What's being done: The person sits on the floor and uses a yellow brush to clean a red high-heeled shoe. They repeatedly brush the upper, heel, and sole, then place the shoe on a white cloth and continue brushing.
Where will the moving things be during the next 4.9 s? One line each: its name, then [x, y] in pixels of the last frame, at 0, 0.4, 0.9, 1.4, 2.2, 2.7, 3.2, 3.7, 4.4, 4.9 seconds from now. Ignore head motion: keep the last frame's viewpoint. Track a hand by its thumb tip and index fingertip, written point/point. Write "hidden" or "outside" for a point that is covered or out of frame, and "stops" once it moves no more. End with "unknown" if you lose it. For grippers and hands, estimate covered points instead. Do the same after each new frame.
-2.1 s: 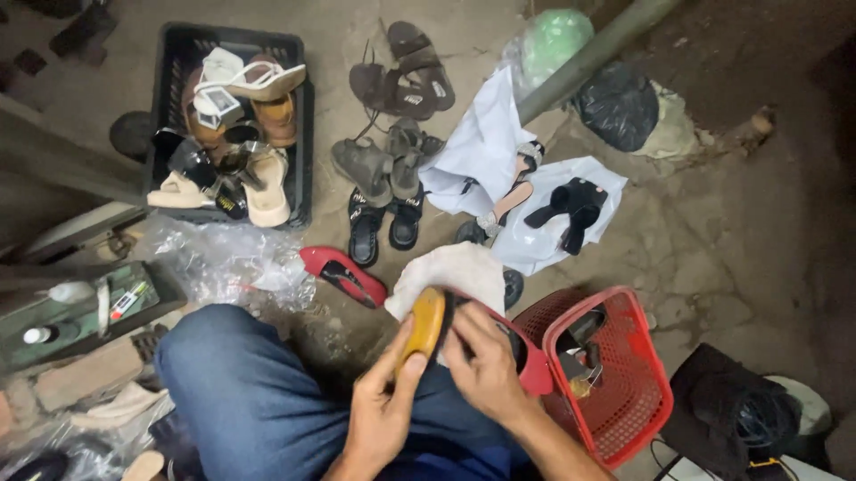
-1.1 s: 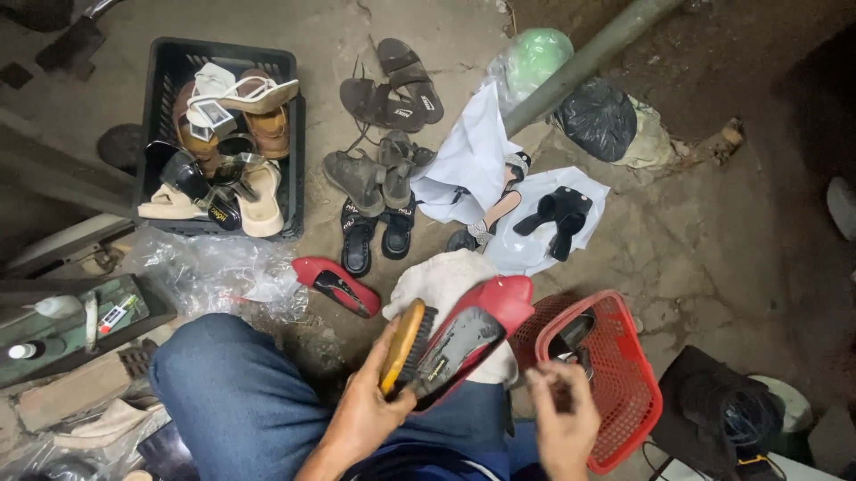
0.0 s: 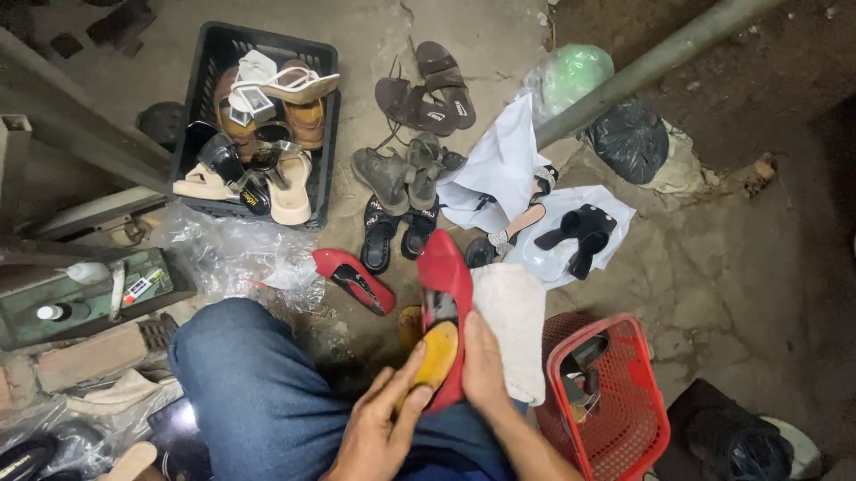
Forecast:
yellow shoe brush: [433, 361] [433, 336] [430, 329] [422, 294] [442, 283] [454, 294] [445, 342] [453, 332] [456, 318] [447, 283]
red pointed shoe: [445, 314] [447, 307] [447, 307] [457, 296] [469, 278] [488, 279] [469, 273] [488, 305] [475, 287] [474, 290]
left hand: [419, 383]/[418, 337] [422, 368]/[422, 322] [421, 371]/[413, 325] [419, 334]/[410, 288] [444, 316]/[434, 272] [443, 333]/[439, 291] [424, 382]/[426, 362] [430, 363]/[436, 332] [434, 354]/[442, 332] [438, 323]/[445, 287]
right hand: [464, 331]/[460, 309] [470, 309]/[449, 288] [474, 307]/[455, 285] [483, 298]/[459, 301] [485, 296]/[460, 292] [507, 293]/[489, 271] [502, 268]/[488, 259] [546, 344]/[493, 261] [499, 227]/[458, 237] [503, 227]/[471, 232]

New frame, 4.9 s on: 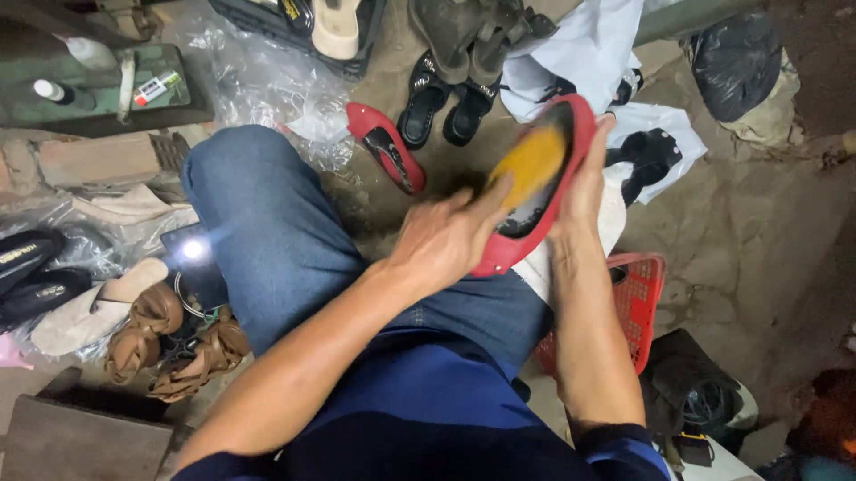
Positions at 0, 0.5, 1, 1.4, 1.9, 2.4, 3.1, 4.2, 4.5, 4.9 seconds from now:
yellow shoe brush: [524, 168] [429, 148] [380, 137] [383, 139] [387, 129] [426, 142] [554, 214] [519, 225] [476, 143] [497, 209]
red pointed shoe: [538, 187] [609, 113] [805, 229] [658, 216] [706, 233] [733, 216] [566, 198] [530, 217] [490, 164] [497, 172]
left hand: [501, 210]/[519, 172] [416, 213]/[421, 173] [370, 191]/[362, 157] [368, 185]/[358, 153] [379, 171]/[366, 144] [405, 193]/[388, 137] [520, 250]/[536, 204] [485, 260]/[500, 232] [464, 198]/[465, 154] [459, 239]/[471, 217]
right hand: [608, 118]/[555, 119] [672, 105]/[657, 94] outside [696, 183]/[687, 189] [708, 244]/[733, 242] [832, 223]/[803, 204] [645, 153]/[600, 121] [571, 134]/[555, 127] [550, 175]/[530, 130] [550, 159]/[532, 133]

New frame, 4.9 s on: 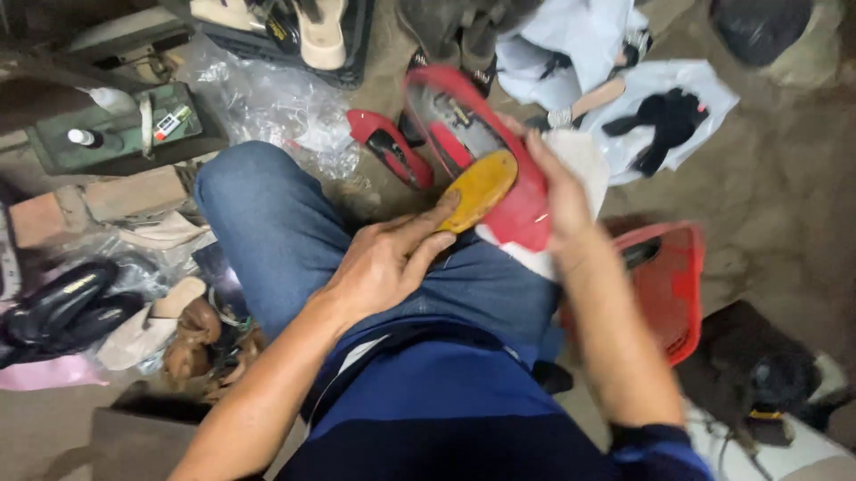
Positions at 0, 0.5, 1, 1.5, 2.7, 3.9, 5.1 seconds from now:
yellow shoe brush: [476, 191] [466, 215] [526, 201] [510, 167] [540, 109] [453, 149] [471, 158]
red pointed shoe: [481, 155] [550, 167] [560, 161] [530, 168] [566, 229] [580, 165] [676, 125]
left hand: [440, 225]/[452, 203] [438, 231]/[460, 189] [485, 241]/[502, 195] [493, 219]/[507, 192] [510, 189]/[528, 149] [437, 195]/[427, 146] [469, 202]/[476, 180]
right hand: [530, 133]/[513, 111] [520, 246]/[563, 105] [632, 109]/[550, 86] [609, 102]/[548, 92] [640, 104]/[558, 124] [686, 102]/[606, 83] [822, 83]/[727, 80]

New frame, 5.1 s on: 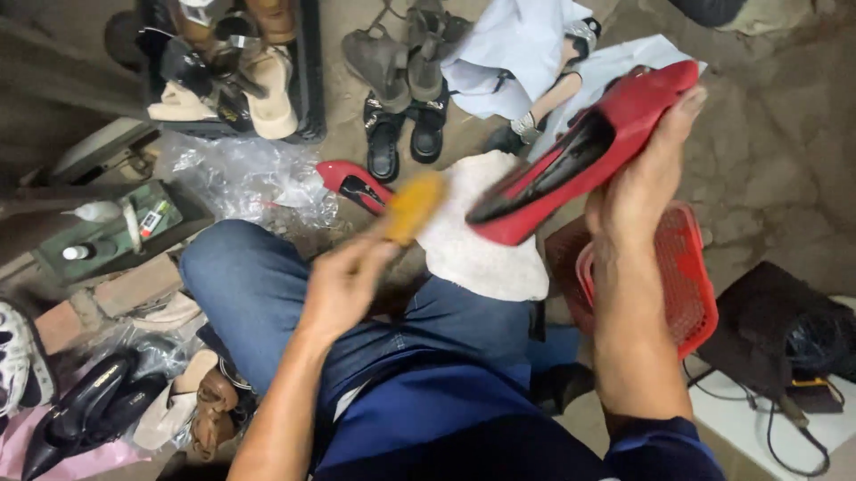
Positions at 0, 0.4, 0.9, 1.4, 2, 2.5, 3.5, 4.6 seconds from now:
yellow shoe brush: [409, 211] [497, 199] [500, 215] [435, 186] [431, 209] [416, 240] [495, 236] [229, 171]
red pointed shoe: [588, 150] [577, 188] [559, 212] [549, 211] [566, 221] [527, 214] [498, 215] [699, 242]
left hand: [416, 253]/[419, 230] [477, 252]/[479, 214] [465, 256]/[475, 240] [437, 247]/[444, 237] [415, 255]/[421, 223] [412, 274]/[406, 230] [478, 269]/[487, 230] [226, 202]/[203, 178]
right hand: [706, 97]/[631, 96] [656, 149]/[653, 150] [617, 212]/[641, 199] [609, 228]/[604, 209] [622, 271]/[637, 213] [547, 256]/[543, 233] [523, 274]/[545, 240] [696, 281]/[681, 275]

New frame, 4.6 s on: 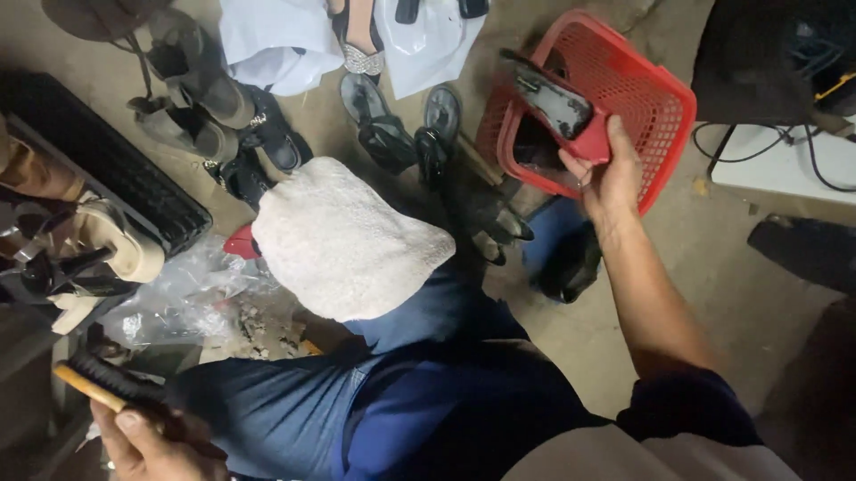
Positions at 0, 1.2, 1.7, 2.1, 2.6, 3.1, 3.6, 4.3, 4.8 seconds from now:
yellow shoe brush: [107, 385] [115, 419] [202, 277] [260, 243] [321, 217] [229, 257] [298, 335] [310, 281] [268, 293]
red pointed shoe: [562, 110] outside outside stops
red pointed shoe: [242, 242] [242, 242] [242, 242] [242, 242] [252, 249] [115, 365] [365, 291] [302, 347] [320, 323]
left hand: [120, 418]/[98, 402] [171, 388]/[167, 411] [240, 284]/[221, 286] [284, 272]/[259, 256] [336, 247]/[320, 233] [262, 299]/[225, 276] [346, 363]/[294, 333] [292, 321]/[287, 306] [254, 327]/[227, 296]
right hand: [610, 122]/[599, 116] outside [475, 41]/[469, 42] [365, 218]/[337, 161] [348, 215]/[342, 163] [368, 277]/[352, 242] [445, 215]/[413, 237] [394, 282]/[366, 265] [404, 260]/[375, 251]

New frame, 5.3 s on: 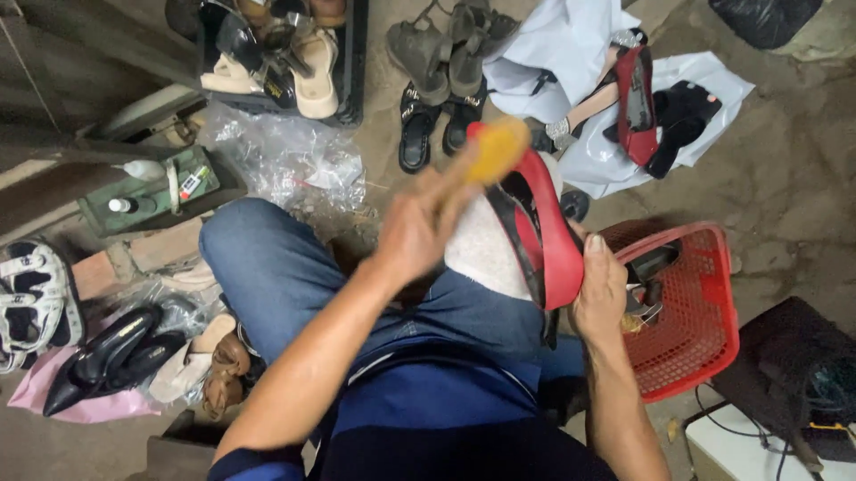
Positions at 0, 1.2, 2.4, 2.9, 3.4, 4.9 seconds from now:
yellow shoe brush: [487, 158] [544, 238] [529, 233] [467, 188] [471, 191] [527, 231]
red pointed shoe: [535, 218] [519, 182] [613, 209] [612, 220] [608, 200] [577, 174]
left hand: [477, 197]/[477, 154] [513, 245]/[512, 227] [505, 257]/[510, 213] [474, 240]/[476, 213] [472, 235]/[473, 217] [495, 253]/[492, 237]
right hand: [595, 244]/[559, 228] [598, 212]/[597, 186] [601, 205]/[565, 175] [608, 225]/[629, 188] [609, 229]/[613, 165] [649, 173]/[610, 154]

